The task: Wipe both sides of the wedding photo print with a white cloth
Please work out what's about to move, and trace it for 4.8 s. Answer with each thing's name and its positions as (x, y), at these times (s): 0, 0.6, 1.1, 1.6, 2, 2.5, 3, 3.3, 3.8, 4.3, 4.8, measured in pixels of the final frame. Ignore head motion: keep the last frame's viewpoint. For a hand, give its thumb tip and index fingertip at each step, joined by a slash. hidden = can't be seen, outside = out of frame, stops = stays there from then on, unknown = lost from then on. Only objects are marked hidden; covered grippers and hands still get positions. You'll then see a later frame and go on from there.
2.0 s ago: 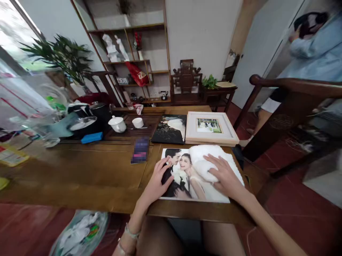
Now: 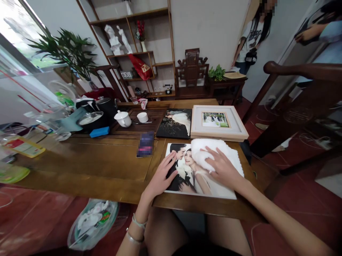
white cloth: (215, 156) (216, 164) (204, 189) (214, 164) (217, 167) (206, 180) (209, 180) (204, 153) (207, 151) (206, 169) (205, 178)
right hand: (213, 170)/(202, 165) (215, 181)/(203, 177) (197, 217)/(191, 211) (203, 181)/(195, 174) (209, 181)/(199, 174) (193, 201)/(187, 192) (201, 202)/(191, 195) (193, 162)/(192, 160) (203, 160)/(196, 155) (208, 186)/(194, 179) (200, 201)/(190, 195)

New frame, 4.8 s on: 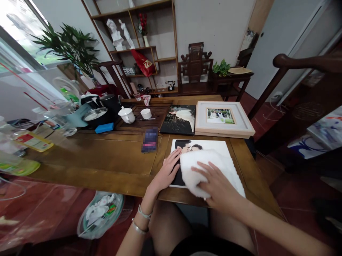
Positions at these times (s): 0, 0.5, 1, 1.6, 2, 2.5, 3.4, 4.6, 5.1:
white cloth: (210, 174) (213, 174) (221, 170) (215, 167) (222, 151) (219, 177) (223, 153) (221, 151) (214, 172)
right hand: (205, 195)/(196, 190) (207, 194)/(197, 189) (212, 191)/(202, 184) (211, 190)/(197, 182) (220, 166)/(214, 162) (229, 203)/(210, 197) (217, 167)/(206, 160) (215, 163)/(204, 155) (207, 199)/(200, 192)

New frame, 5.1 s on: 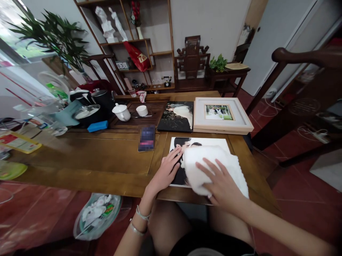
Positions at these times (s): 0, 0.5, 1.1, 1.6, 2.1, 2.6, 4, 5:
white cloth: (214, 170) (208, 177) (207, 179) (207, 171) (189, 140) (214, 175) (212, 163) (223, 163)
right hand: (207, 197)/(200, 190) (200, 200)/(189, 191) (197, 204)/(188, 194) (196, 190)/(187, 180) (184, 150)/(180, 146) (213, 197)/(200, 192) (206, 184)/(195, 175) (227, 181)/(214, 179)

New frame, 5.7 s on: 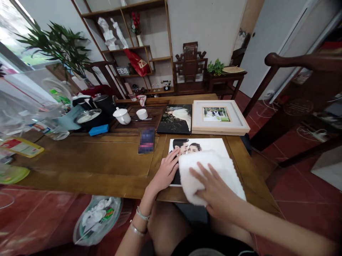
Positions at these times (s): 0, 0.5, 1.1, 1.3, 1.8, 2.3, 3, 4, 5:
white cloth: (210, 178) (214, 151) (218, 155) (205, 179) (214, 160) (210, 157) (217, 148) (208, 182) (225, 151)
right hand: (206, 202)/(195, 194) (203, 167)/(196, 158) (204, 170)/(198, 160) (190, 204)/(184, 193) (200, 175)/(194, 167) (202, 157)/(197, 155) (215, 162)/(211, 160) (200, 207)/(191, 198) (223, 165)/(214, 161)

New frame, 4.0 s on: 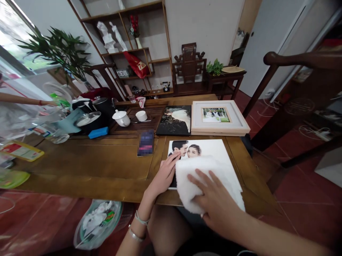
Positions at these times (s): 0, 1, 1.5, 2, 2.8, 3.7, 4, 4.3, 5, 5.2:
white cloth: (208, 185) (224, 153) (212, 156) (208, 185) (216, 169) (214, 151) (212, 187) (213, 150) (208, 168) (202, 191)
right hand: (200, 212)/(190, 202) (223, 168)/(214, 164) (206, 174)/(197, 167) (206, 214)/(196, 206) (213, 187)/(202, 180) (211, 166)/(200, 160) (210, 215)/(194, 203) (203, 163)/(196, 154) (191, 187)/(187, 177) (190, 219)/(182, 206)

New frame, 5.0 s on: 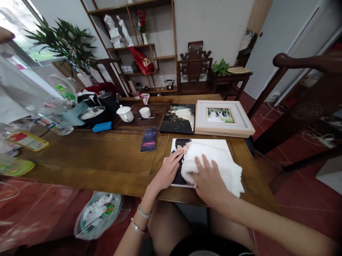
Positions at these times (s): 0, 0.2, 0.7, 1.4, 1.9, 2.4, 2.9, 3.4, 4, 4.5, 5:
white cloth: (211, 167) (204, 189) (192, 145) (215, 173) (211, 150) (209, 158) (209, 181) (214, 164) (220, 150) (222, 153) (220, 173)
right hand: (194, 185)/(190, 175) (191, 215)/(183, 202) (192, 153)/(186, 150) (212, 194)/(203, 191) (201, 164)/(192, 155) (188, 168)/(191, 160) (208, 209)/(197, 200) (207, 185)/(197, 177) (213, 165)/(203, 157) (216, 168)/(206, 162) (221, 194)/(204, 184)

